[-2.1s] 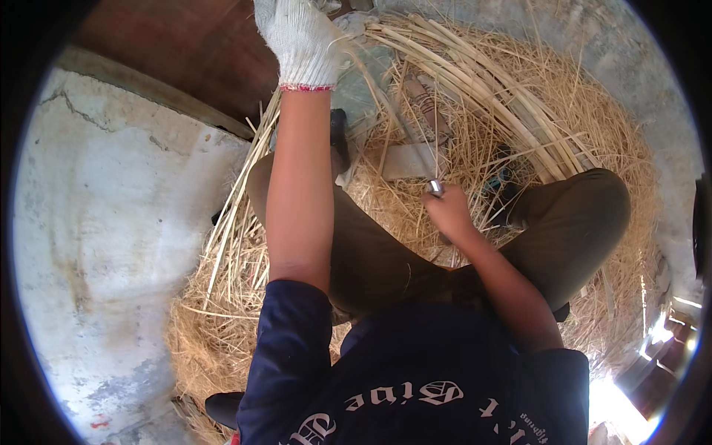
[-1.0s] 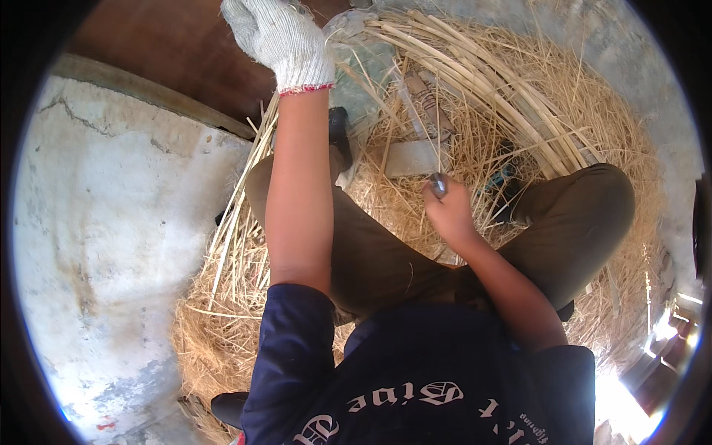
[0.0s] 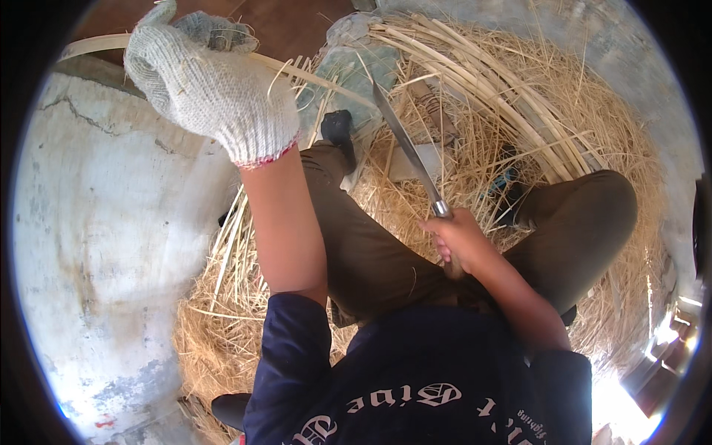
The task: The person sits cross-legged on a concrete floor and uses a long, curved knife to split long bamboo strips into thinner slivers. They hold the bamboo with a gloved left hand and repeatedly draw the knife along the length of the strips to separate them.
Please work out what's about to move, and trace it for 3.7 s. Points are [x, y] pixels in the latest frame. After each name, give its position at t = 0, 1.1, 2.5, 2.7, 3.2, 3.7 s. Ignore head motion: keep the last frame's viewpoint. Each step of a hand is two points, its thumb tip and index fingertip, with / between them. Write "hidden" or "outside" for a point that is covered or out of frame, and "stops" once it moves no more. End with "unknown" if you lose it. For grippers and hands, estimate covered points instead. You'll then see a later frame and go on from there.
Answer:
long steel knife with wooden handle: [418, 165] [433, 132] [408, 164] [418, 162] [410, 169] [433, 165]
long thin bamboo strip: [265, 61] [338, 79] [332, 96] [342, 93] [326, 90] [332, 84]
left hand: [168, 23]/[174, 18] outside outside outside outside outside
right hand: [423, 223]/[439, 230] [438, 211]/[446, 221] [428, 225]/[436, 232] [433, 215]/[439, 221] [438, 234]/[445, 239] [455, 221]/[463, 225]

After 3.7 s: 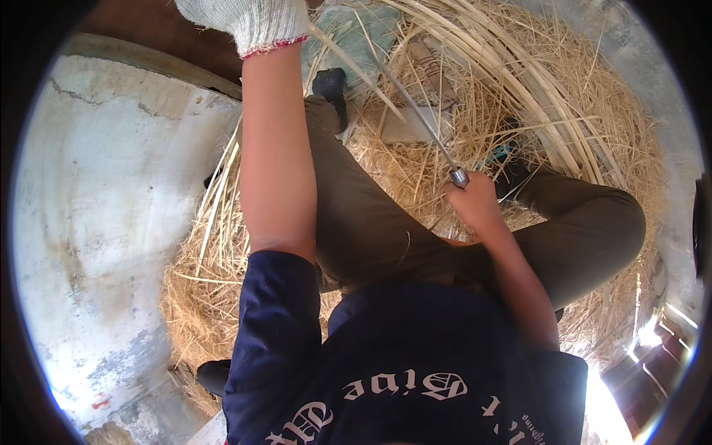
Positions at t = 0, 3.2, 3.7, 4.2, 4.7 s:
long steel knife with wooden handle: [428, 128] [436, 152] [427, 141] [430, 134] [434, 149]
long thin bamboo strip: [316, 31] [294, 39] [291, 41] [291, 40] [296, 35]

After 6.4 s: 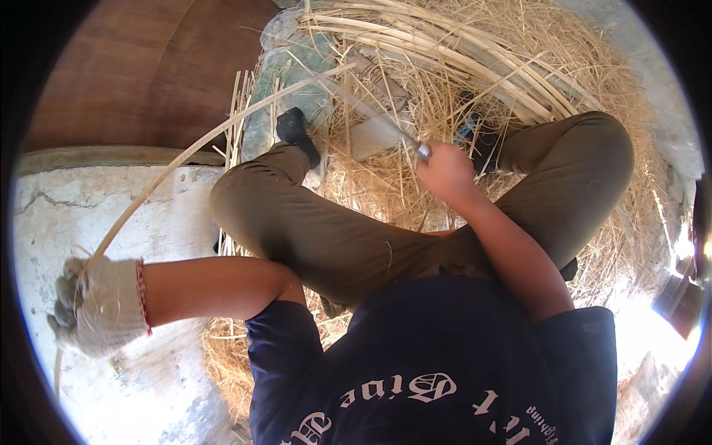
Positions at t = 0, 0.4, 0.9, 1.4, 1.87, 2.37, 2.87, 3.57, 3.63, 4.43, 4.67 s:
long steel knife with wooden handle: [384, 120] [399, 119] [406, 110] [382, 120] [364, 129] [377, 109] [401, 90] [419, 96] [359, 145] [362, 99] [346, 123]
long thin bamboo strip: [169, 169] [181, 184] [153, 193] [211, 81] [227, 83] [241, 82] [270, 62] [271, 72] [269, 75] [271, 85] [262, 90]
left hand: [59, 315]/[55, 306] [76, 344]/[73, 341] [53, 299]/[59, 299] [100, 74]/[152, 75] [111, 80]/[166, 73] [117, 77]/[169, 65] [204, 19]/[233, 16] [175, 33]/[210, 49] [174, 36]/[208, 51] [173, 59]/[205, 52] [165, 70]/[199, 58]
right hand: [422, 163]/[427, 158] [429, 155]/[435, 155] [415, 164]/[426, 171] [398, 188]/[413, 192] [394, 200]/[414, 211] [396, 199]/[414, 209] [404, 183]/[416, 194] [391, 189]/[404, 202] [386, 195]/[401, 206] [381, 181]/[391, 189] [377, 185]/[387, 193]

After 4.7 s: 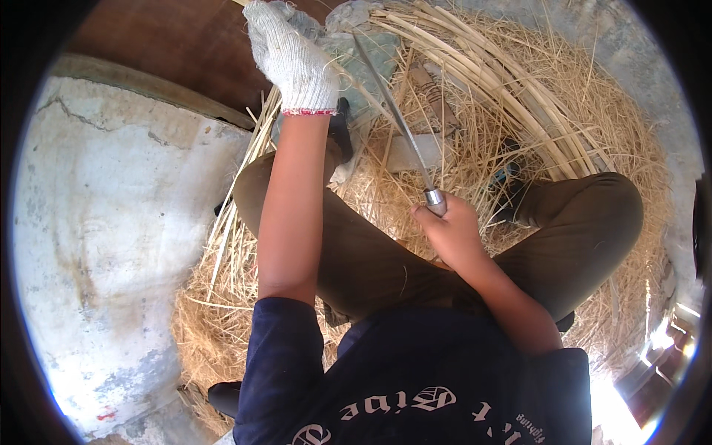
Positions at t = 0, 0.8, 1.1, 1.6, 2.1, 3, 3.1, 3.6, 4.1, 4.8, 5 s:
long steel knife with wooden handle: [407, 136] [414, 153] [412, 160] [415, 151] [424, 142] [426, 116] [428, 116] [403, 149] [414, 153] [414, 120] [410, 154]

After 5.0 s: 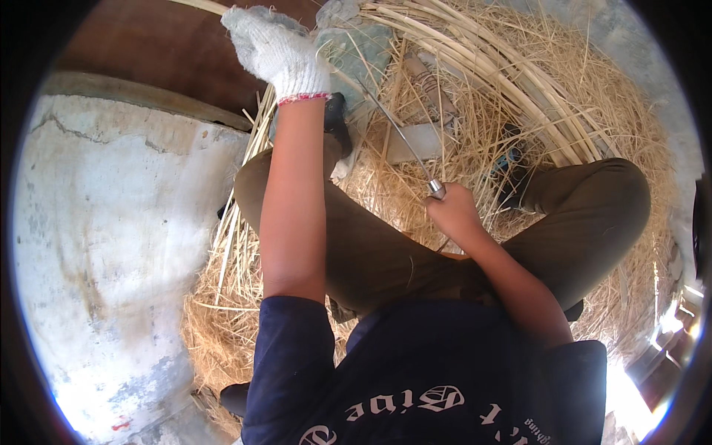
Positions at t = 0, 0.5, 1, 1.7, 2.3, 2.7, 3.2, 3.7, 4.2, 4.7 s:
long steel knife with wooden handle: [408, 145] [434, 119] [436, 118] [422, 152] [430, 155] [429, 157] [420, 149] [419, 148] [417, 150] [408, 142]
long thin bamboo strip: [334, 70] [343, 72] [341, 70] [309, 79] [353, 85] [345, 91] [338, 79] [329, 83] stops
left hand: [221, 20]/[264, 17] [234, 2]/[274, 15] [233, 6]/[274, 12] [159, 31]/[214, 16] outside outside outside [206, 3]/[244, 4] [206, 1]/[251, 4] [193, 10]/[238, 10]
right hand: [430, 199]/[436, 206] [439, 188]/[446, 197] [446, 188]/[453, 197] [440, 212]/[450, 222] [444, 216]/[454, 223] [447, 215]/[453, 223] [441, 205]/[450, 211] [443, 201]/[450, 205] [438, 209]/[445, 215] [436, 207]/[441, 209]

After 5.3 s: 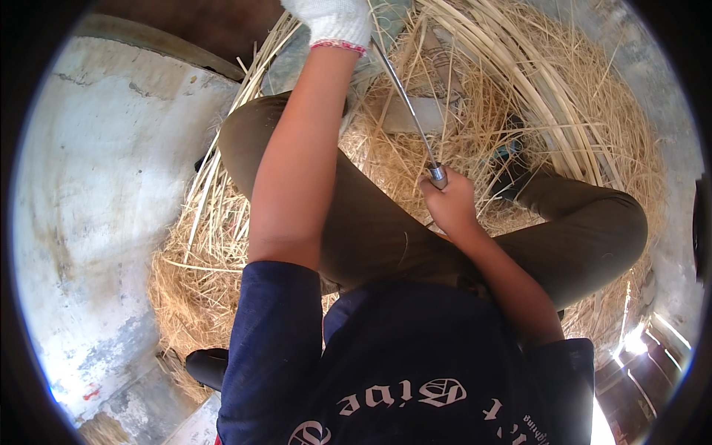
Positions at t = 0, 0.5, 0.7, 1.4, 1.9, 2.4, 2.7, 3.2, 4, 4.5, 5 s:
long steel knife with wooden handle: [414, 115] [451, 112] [425, 94] [463, 103] [495, 97] [480, 109] [459, 100] [450, 97] [451, 98] [451, 111] [455, 96]
long thin bamboo strip: [370, 47] outside outside [256, 15] [249, 14] outside [376, 6] [403, 29] [410, 34] [402, 26] [410, 27]
left hand: outside [113, 37]/[187, 2] [98, 57]/[165, 11] [107, 66]/[153, 26] [96, 75]/[147, 37] outside outside outside outside outside outside
right hand: [424, 179]/[429, 183] [451, 167]/[454, 171] [454, 160]/[459, 163] [467, 157]/[471, 155] [477, 142]/[475, 149] [455, 148]/[460, 154] [445, 157]/[449, 167] [427, 180]/[435, 193] [438, 174]/[443, 183] [435, 173]/[439, 184] [437, 173]/[443, 177]

